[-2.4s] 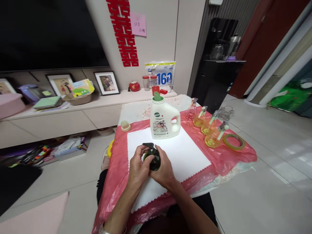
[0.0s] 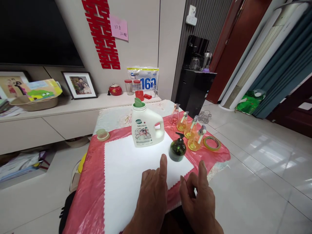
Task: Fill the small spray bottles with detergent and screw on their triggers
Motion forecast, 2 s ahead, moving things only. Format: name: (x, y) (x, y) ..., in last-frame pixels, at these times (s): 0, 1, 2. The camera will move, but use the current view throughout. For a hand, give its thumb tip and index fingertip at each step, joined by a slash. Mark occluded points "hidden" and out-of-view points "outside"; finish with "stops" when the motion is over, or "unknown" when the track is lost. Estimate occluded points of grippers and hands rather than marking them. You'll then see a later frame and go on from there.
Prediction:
right hand: (187, 179)/(202, 161) (186, 177)/(199, 158) (178, 176)/(187, 156)

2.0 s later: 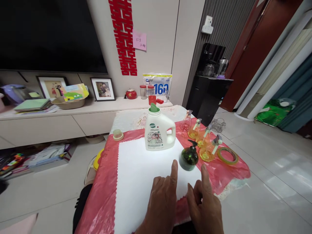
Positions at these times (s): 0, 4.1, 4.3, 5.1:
dark green round bottle: (189, 159) hidden (177, 174) (178, 112)
black pump head with tube: (193, 145) (116, 161) (125, 162) (132, 166)
left hand: (170, 184)/(173, 163) (114, 161)/(114, 157) (126, 163)/(124, 158) (131, 167)/(132, 160)

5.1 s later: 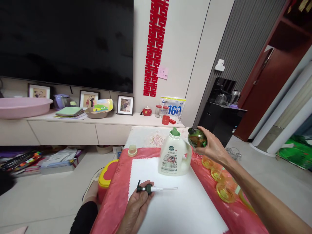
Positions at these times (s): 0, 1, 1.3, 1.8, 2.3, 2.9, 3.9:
dark green round bottle: (197, 138) (189, 132) (189, 131) (189, 130) (190, 129) (191, 128) (191, 127)
right hand: (195, 147)/(197, 127) (192, 139)/(185, 123) (194, 138)/(185, 123) (195, 137)/(185, 122) (197, 136)/(186, 121) (198, 135)/(186, 121) (199, 132)/(185, 119)

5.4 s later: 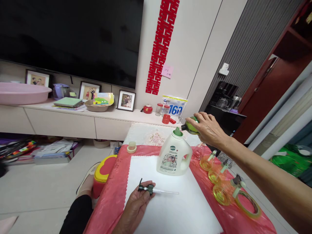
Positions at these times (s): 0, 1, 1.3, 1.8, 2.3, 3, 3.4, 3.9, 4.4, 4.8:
dark green round bottle: (194, 125) (190, 124) (190, 122) (188, 121) (188, 120) (186, 119) (192, 128) (198, 190) (190, 207) (180, 213)
black pump head with tube: (148, 189) (148, 188) (148, 189) (148, 189) (148, 189) (148, 189) (146, 188) (145, 183) (146, 188) (155, 193)
left hand: (149, 190)/(150, 182) (149, 191)/(150, 182) (149, 190)/(150, 182) (149, 190)/(149, 182) (149, 191)/(150, 182) (149, 191)/(150, 182) (148, 191)/(148, 182) (148, 184)/(147, 181) (150, 190)/(146, 184) (160, 199)/(156, 185)
right hand: (201, 130)/(187, 120) (199, 127)/(183, 121) (198, 125)/(181, 120) (195, 123)/(180, 121) (192, 124)/(179, 122) (188, 124)/(178, 123) (201, 132)/(186, 122) (199, 201)/(196, 174) (194, 222)/(189, 191) (182, 231)/(180, 194)

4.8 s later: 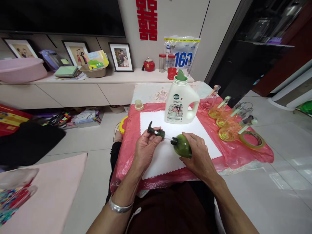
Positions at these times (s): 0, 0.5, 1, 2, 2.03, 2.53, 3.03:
dark green round bottle: (183, 146) (178, 148) (174, 149) stops
black pump head with tube: (158, 133) (165, 136) stops
left hand: (162, 136)/(159, 128) (169, 142)/(168, 133) (170, 144)/(168, 134) (174, 145)/(170, 136) (174, 145)/(170, 136) (173, 144)/(167, 132) (173, 144)/(166, 132)
right hand: (185, 155)/(183, 133) (177, 158)/(178, 135) (171, 159)/(174, 136) stops

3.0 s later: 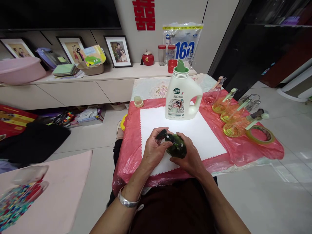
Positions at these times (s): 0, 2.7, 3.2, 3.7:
dark green round bottle: (177, 146) hidden (141, 90) (141, 90)
black pump head with tube: (165, 135) hidden (138, 77) (138, 77)

